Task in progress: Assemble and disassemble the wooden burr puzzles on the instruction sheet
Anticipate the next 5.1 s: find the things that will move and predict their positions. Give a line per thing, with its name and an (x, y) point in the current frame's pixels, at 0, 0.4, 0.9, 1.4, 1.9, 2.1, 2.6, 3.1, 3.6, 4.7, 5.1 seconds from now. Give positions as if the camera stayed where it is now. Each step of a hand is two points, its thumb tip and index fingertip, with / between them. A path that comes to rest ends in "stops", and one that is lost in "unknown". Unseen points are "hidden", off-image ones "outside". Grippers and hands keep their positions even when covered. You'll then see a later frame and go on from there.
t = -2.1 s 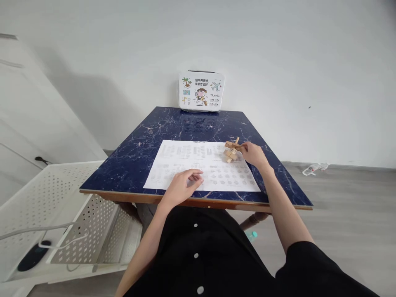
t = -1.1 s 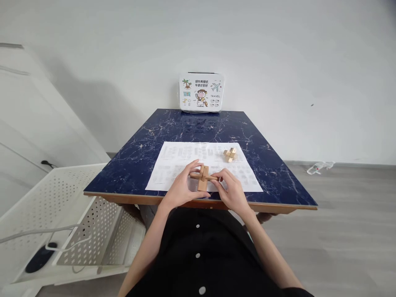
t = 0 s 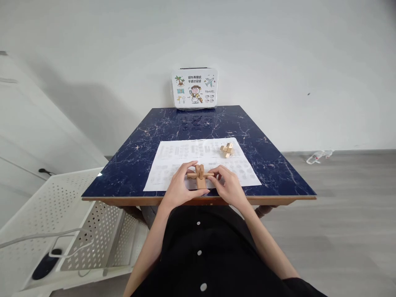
left hand: (208, 190)/(199, 163) (204, 186)/(195, 160) (207, 190)/(201, 162) (208, 192)/(202, 165) (207, 191)/(200, 164) (208, 191)/(201, 164) (209, 193)/(201, 164) (210, 193)/(204, 164) (202, 178)/(202, 174) (197, 172)/(197, 171) (190, 169)/(192, 167)
right hand: (210, 176)/(208, 177) (210, 172)/(207, 172) (210, 173)/(211, 182) (210, 172)/(218, 184) (208, 171)/(217, 183) (209, 171)/(210, 177) (209, 173)/(209, 176) (204, 182)/(205, 170) (207, 180)/(207, 168) (213, 177)/(212, 167) (215, 173)/(215, 167)

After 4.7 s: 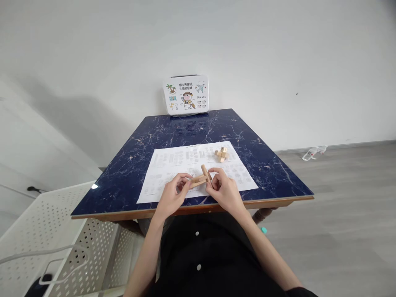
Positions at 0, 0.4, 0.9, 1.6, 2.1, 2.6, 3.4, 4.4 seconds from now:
dark brown wooden cross puzzle: (199, 179) (197, 179) (197, 181) (197, 185) (199, 185) (195, 184) (194, 186) (205, 180)
left hand: (192, 182)/(193, 180) (185, 179)/(187, 176) (188, 180)/(189, 178) (189, 182)/(191, 179) (188, 181)/(191, 177) (186, 180)/(188, 177) (184, 179)/(186, 175) (184, 172)/(185, 171)
right hand: (209, 185)/(208, 174) (211, 181)/(211, 174) (211, 178)/(210, 174) (200, 190)/(195, 188) (202, 194)/(193, 193) (198, 193)/(188, 192) (199, 199)/(188, 198) (220, 172)/(222, 169)

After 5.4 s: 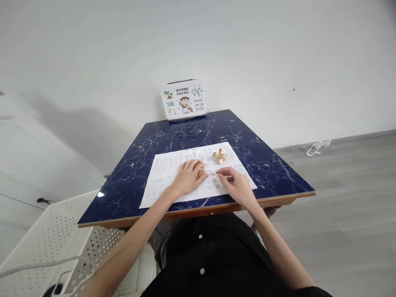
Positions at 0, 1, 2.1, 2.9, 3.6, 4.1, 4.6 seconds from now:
dark brown wooden cross puzzle: (198, 169) (157, 156) (151, 160) stops
light wooden burr puzzle: (220, 156) (220, 156) (192, 154) (188, 162) (188, 160) stops
left hand: (207, 174)/(206, 166) (166, 153)/(161, 151) (181, 157)/(181, 155) (182, 164)/(187, 157) (191, 164)/(189, 158) (189, 164)/(184, 149) (189, 165)/(186, 153)
right hand: (220, 175)/(217, 174) (219, 176)/(217, 177) (190, 158)/(189, 150) (193, 164)/(186, 157) (192, 164)/(186, 155) (192, 163)/(190, 159) (192, 163)/(193, 164)

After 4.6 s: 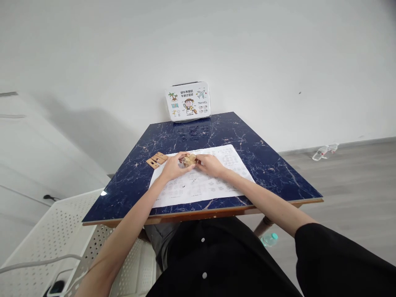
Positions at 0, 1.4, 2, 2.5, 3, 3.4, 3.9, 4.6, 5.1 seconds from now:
light wooden burr puzzle: (189, 160) (191, 158) (191, 157) (192, 156) (197, 150) (196, 151) stops
left hand: (193, 166)/(190, 154) (192, 163)/(191, 152) (193, 163)/(191, 152) (191, 160)/(189, 151) (184, 154)/(175, 148) (181, 158)/(176, 151) (193, 159)/(191, 158) (191, 158)/(191, 163) (192, 158)/(194, 159)
right hand: (196, 165)/(197, 165) (194, 152)/(196, 164) (194, 151)/(198, 161) (194, 150)/(199, 159) (200, 145)/(204, 154) (199, 146)/(203, 155) (197, 148)/(199, 157) (195, 150)/(195, 159) (196, 151)/(199, 160)

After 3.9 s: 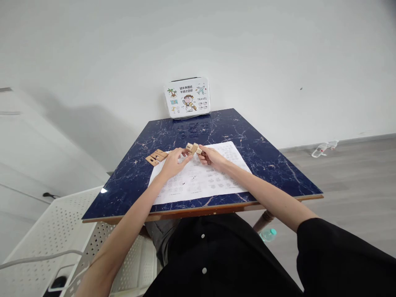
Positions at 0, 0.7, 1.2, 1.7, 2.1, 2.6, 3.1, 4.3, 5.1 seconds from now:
light wooden burr puzzle: (194, 149) (191, 150) (193, 150) (192, 146) (186, 155) (185, 156) (185, 156) (173, 151) (168, 156)
left hand: (192, 156)/(190, 155) (191, 155)/(190, 160) (191, 154)/(194, 156) (188, 152)/(186, 155) (181, 156)/(174, 162) (186, 158)/(177, 158) (187, 161)/(183, 152) (184, 158)/(185, 149) (191, 164)/(194, 161)
right hand: (196, 145)/(199, 154) (195, 147)/(195, 156) (195, 148)/(199, 157) (197, 145)/(202, 154) (195, 156)/(203, 159) (194, 165)/(192, 158) (194, 165)/(189, 158) (195, 165)/(190, 164) (194, 165)/(191, 165)

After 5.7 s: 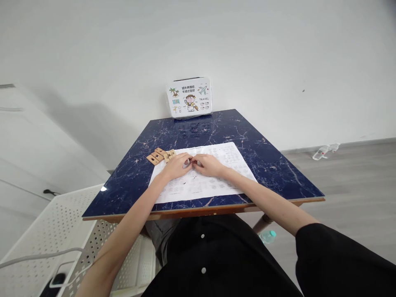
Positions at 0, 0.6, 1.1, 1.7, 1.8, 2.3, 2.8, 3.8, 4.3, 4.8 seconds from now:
dark brown wooden cross puzzle: (157, 157) (157, 157) (157, 157) (157, 157) (157, 157) (157, 157) (157, 157) (155, 154) (149, 154) (155, 169)
left hand: (191, 163)/(192, 163) (192, 164)/(193, 163) (191, 164)/(193, 163) (191, 164)/(193, 163) (191, 164)/(193, 163) (191, 164)/(193, 163) (182, 152)/(183, 151) (163, 151)/(163, 152) (156, 152)/(155, 153) (159, 168)/(158, 166)

